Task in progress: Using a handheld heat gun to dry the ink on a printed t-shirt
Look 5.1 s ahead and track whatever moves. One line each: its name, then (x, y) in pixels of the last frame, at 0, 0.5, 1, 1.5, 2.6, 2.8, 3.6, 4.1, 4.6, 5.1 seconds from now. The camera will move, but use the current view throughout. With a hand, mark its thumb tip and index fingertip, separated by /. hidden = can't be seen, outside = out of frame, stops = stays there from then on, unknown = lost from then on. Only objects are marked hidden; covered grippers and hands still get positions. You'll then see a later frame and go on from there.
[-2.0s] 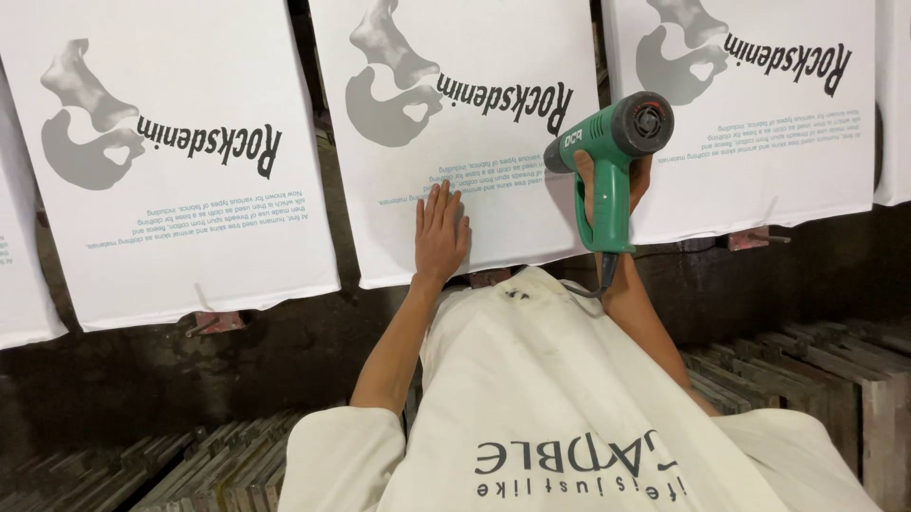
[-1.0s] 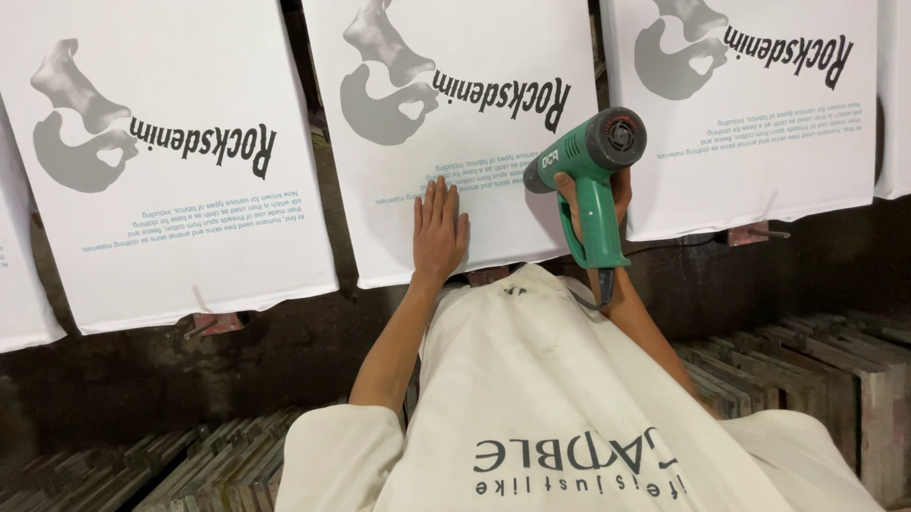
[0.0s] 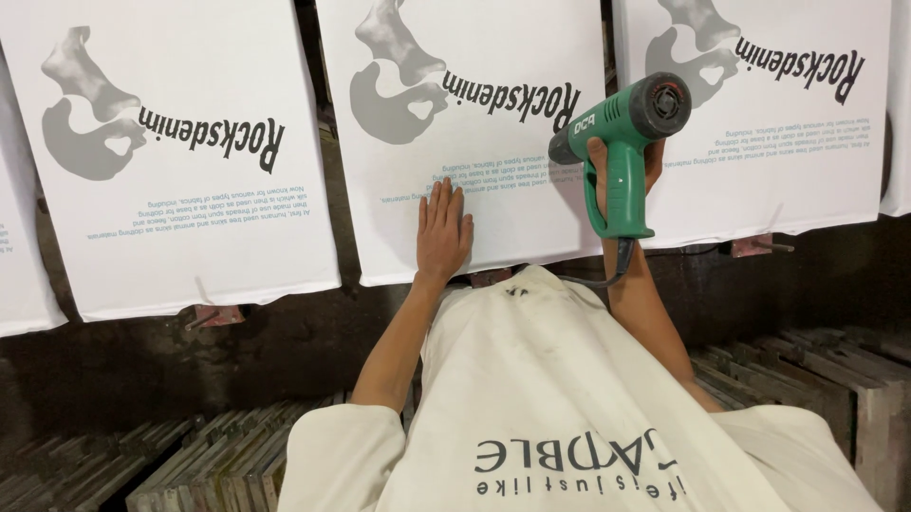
green heat gun: (621, 134) (625, 156) (645, 140) (661, 139) (651, 180) (629, 179) (592, 149) (606, 167) (594, 165) (583, 148)
right hand: (586, 132)/(638, 109) (591, 158)/(638, 131) (613, 141)/(660, 120) (631, 138)/(683, 121) (618, 175)/(673, 158) (598, 177)/(649, 156) (555, 147)/(608, 125) (577, 171)/(628, 141) (559, 167)/(614, 138) (550, 146)/(606, 124)

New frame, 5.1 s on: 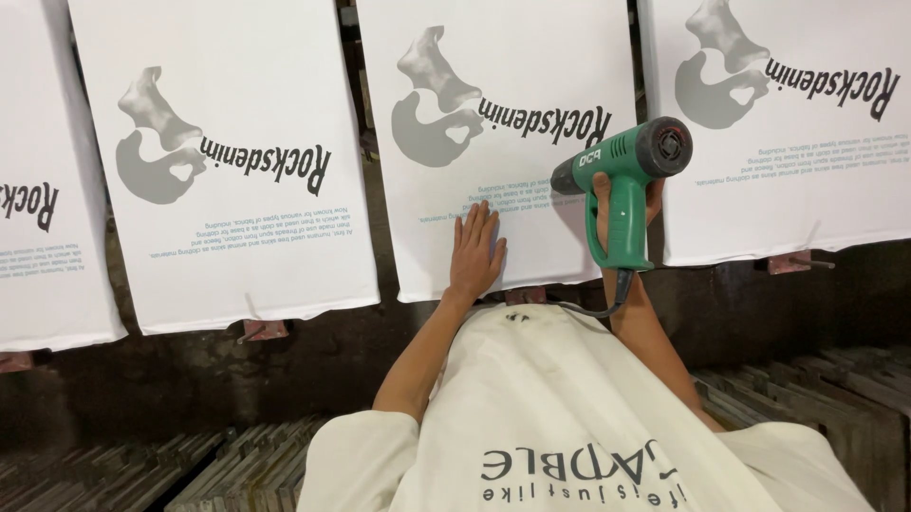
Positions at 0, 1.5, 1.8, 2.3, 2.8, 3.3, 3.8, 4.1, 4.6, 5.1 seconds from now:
green heat gun: (625, 171) (588, 201) (589, 190) (592, 190) (578, 205) (596, 188) (575, 172) (576, 177) (575, 206) (576, 188)
left hand: (504, 240)/(497, 213) (475, 243)/(470, 216) (475, 243)/(469, 216) (475, 242)/(469, 215) (474, 242)/(469, 215) (474, 243)/(468, 216) (473, 244)/(467, 217) (473, 244)/(466, 217) (473, 244)/(465, 217) (461, 245)/(457, 222)
right hand: (592, 169)/(647, 148) (556, 204)/(609, 181) (554, 190)/(609, 167) (557, 189)/(611, 167) (550, 207)/(600, 180) (559, 189)/(617, 170) (542, 173)/(591, 147) (542, 176)/(590, 152) (543, 208)/(596, 182) (545, 188)/(595, 166)

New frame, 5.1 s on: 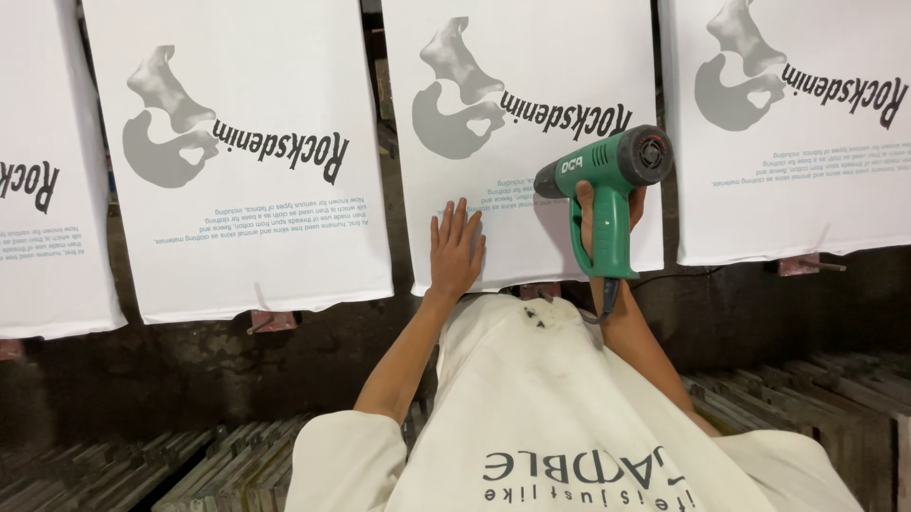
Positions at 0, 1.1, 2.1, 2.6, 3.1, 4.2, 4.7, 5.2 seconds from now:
green heat gun: (608, 179) (571, 170) (594, 199) (624, 203) (589, 204) (575, 209) (559, 191) (540, 199)
left hand: (483, 236)/(480, 212) (483, 242)/(481, 219) (497, 247)/(481, 214) (496, 241)/(479, 212) (466, 236)/(448, 209) (441, 246)/(428, 218) stops
right hand: (577, 178)/(629, 157) (540, 169)/(586, 145) (561, 204)/(611, 174) (590, 204)/(641, 176) (560, 202)/(612, 176) (548, 206)/(604, 188) (528, 186)/(583, 164) (513, 202)/(560, 177)

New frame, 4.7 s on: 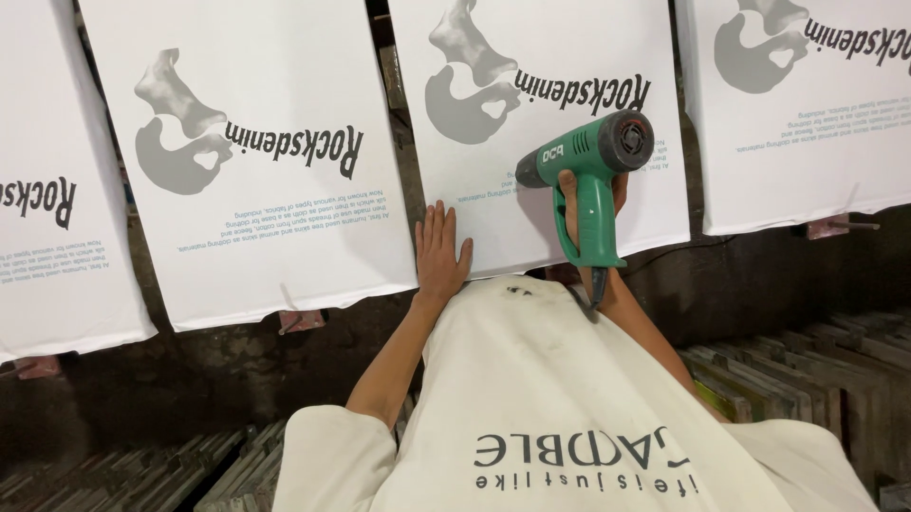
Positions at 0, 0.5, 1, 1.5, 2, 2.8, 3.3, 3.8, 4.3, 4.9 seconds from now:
green heat gun: (589, 168) (570, 178) (521, 182) (518, 183) (521, 178) (532, 181) (546, 175) (558, 177) (569, 182) (583, 180)
left hand: (469, 238)/(452, 209) (467, 240)/(449, 209) (450, 241)/(435, 214) (452, 244)/(433, 216) (454, 245)/(430, 215) (462, 244)/(440, 211) (464, 243)/(445, 211) (467, 245)/(450, 213) (473, 247)/(456, 215) (477, 248)/(461, 216)
right hand: (557, 166)/(613, 139) (542, 183)/(589, 154) (489, 191)/(527, 153) (488, 197)/(522, 156) (490, 192)/(529, 151) (493, 185)/(550, 149) (510, 184)/(563, 144) (521, 182)/(569, 146) (535, 187)/(586, 150) (552, 182)/(603, 151)

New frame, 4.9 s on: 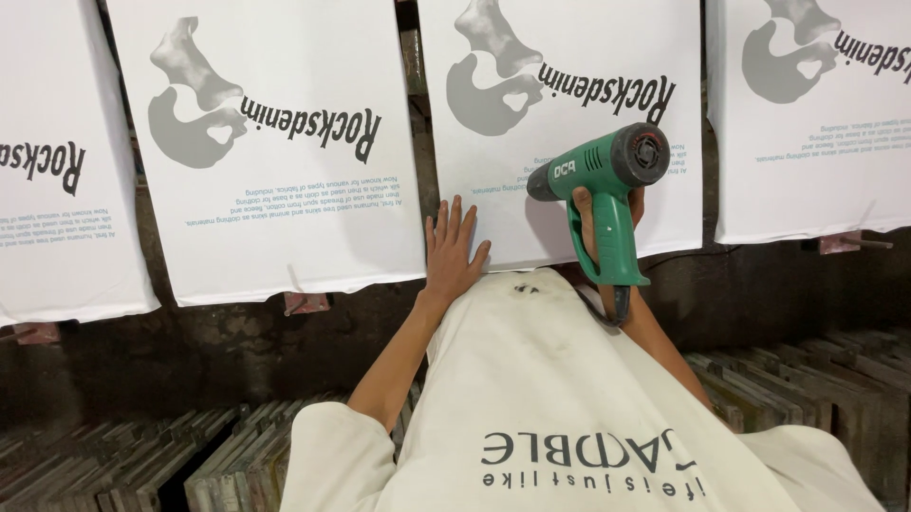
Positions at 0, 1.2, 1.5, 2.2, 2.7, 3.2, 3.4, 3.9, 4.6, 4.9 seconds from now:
green heat gun: (604, 179) (615, 161) (622, 162) (636, 165) (640, 175) (642, 170) (635, 161) (660, 154) (665, 165) (671, 154)
left hand: (488, 241)/(474, 207) (495, 246)/(487, 213) (493, 245)/(484, 213) (495, 245)/(488, 213) (496, 246)/(489, 214) (523, 236)/(513, 199) (525, 237)/(516, 199) (524, 241)/(515, 205) (523, 243)/(520, 208) (525, 242)/(525, 209)
right hand: (571, 179)/(626, 150) (581, 163)/(638, 140) (592, 168)/(646, 144) (604, 162)/(658, 141) (610, 172)/(660, 152) (613, 168)/(663, 150) (603, 161)/(652, 143) (629, 145)/(676, 128) (632, 159)/(684, 144) (641, 153)/(690, 138)

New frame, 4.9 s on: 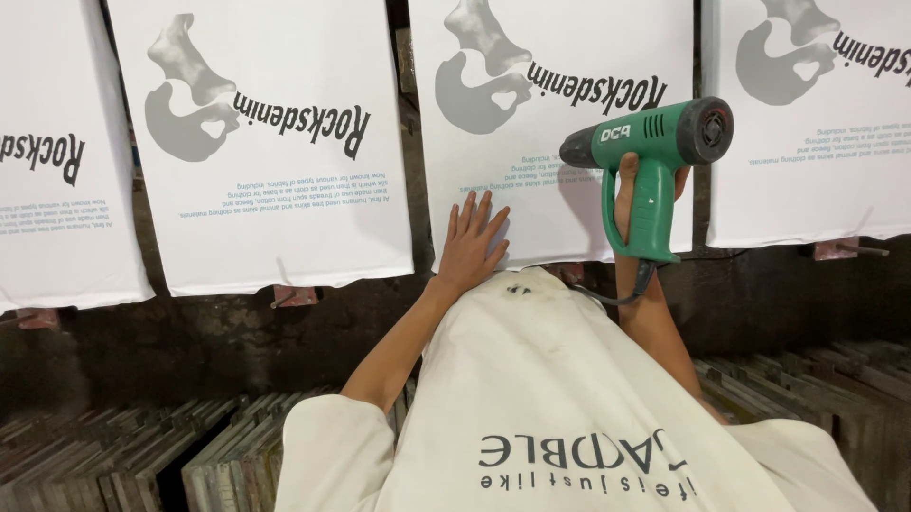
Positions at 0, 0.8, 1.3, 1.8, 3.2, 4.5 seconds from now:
green heat gun: (652, 155) (666, 161) (670, 149) (665, 175) (682, 178) (711, 162)
left hand: (508, 241)/(509, 208) (512, 242)/(515, 210) (516, 239)/(516, 207) (530, 237)/(530, 204) (540, 223)/(537, 189) (548, 217)/(544, 185)
right hand: (623, 153)/(670, 139) (634, 160)/(689, 140) (633, 143)/(698, 122) (636, 182)/(696, 158) (650, 179)/(709, 157) (675, 165)/(730, 143)

